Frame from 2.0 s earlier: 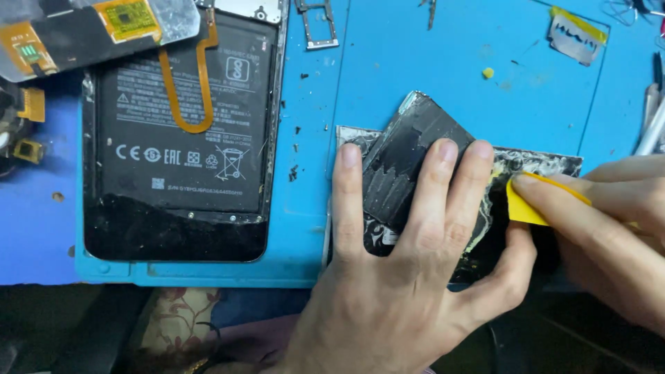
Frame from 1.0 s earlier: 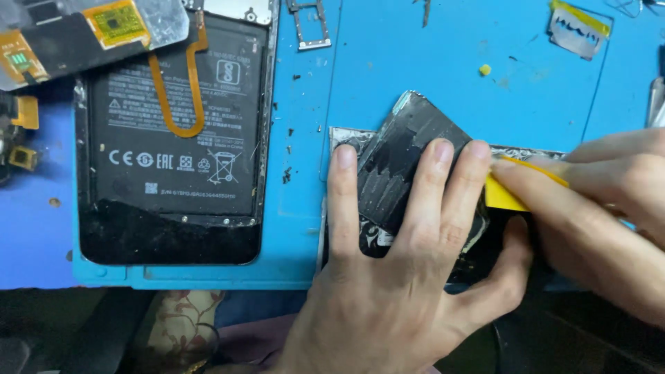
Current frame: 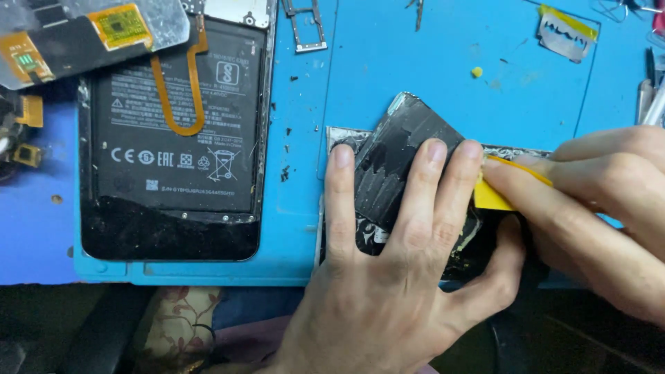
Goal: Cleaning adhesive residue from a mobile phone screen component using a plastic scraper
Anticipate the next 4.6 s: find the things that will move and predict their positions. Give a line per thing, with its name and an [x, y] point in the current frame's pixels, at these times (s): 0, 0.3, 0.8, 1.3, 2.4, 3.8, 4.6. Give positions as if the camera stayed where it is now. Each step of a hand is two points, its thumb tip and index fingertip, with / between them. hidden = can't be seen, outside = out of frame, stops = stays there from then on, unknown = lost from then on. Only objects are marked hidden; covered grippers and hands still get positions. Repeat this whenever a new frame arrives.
yellow plastic scraper: [503, 187] [500, 186] [523, 193] [522, 194] [507, 182] outside outside
black phone screen panel with adhesive residue: [460, 210] [460, 211] [470, 208] [469, 208] [451, 204] [462, 186] [447, 206]
left hand: [497, 251]/[511, 223] [495, 255]/[508, 222] [484, 247]/[507, 221] [489, 251]/[504, 225] [509, 250]/[521, 224] outside outside
right hand: [539, 223]/[512, 166] [537, 223]/[513, 161] [548, 225]/[514, 171] [544, 221]/[515, 168] [571, 230]/[538, 178] outside [620, 210]/[648, 202]

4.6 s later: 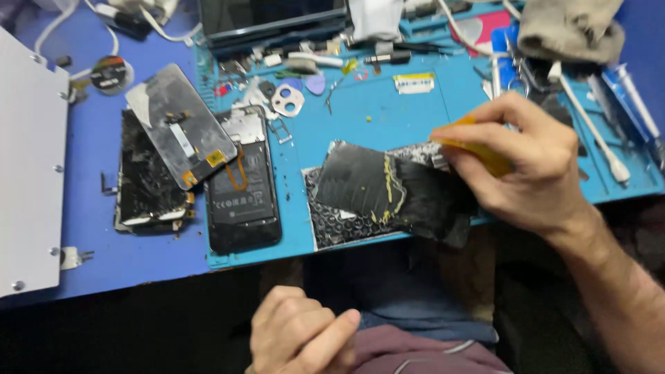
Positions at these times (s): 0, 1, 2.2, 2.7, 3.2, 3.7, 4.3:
yellow plastic scraper: [474, 146] [466, 120] [449, 144] [450, 146] [447, 147] [453, 157] [404, 192]
black phone screen panel with adhesive residue: [393, 194] [393, 194] [393, 194] [381, 179] [364, 178] [337, 180] [351, 185]
left hand: [354, 343]/[354, 314] [360, 232]/[343, 201] [374, 281]/[389, 269] [416, 233]/[427, 224] [383, 250]/[389, 240] [347, 276]/[342, 212] [380, 205]/[320, 156]
right hand: [445, 141]/[440, 131] [436, 126]/[429, 109] [431, 148]/[417, 137] [426, 138]/[420, 134] [425, 146]/[420, 136] [431, 152]/[419, 146] [395, 199]/[387, 191]

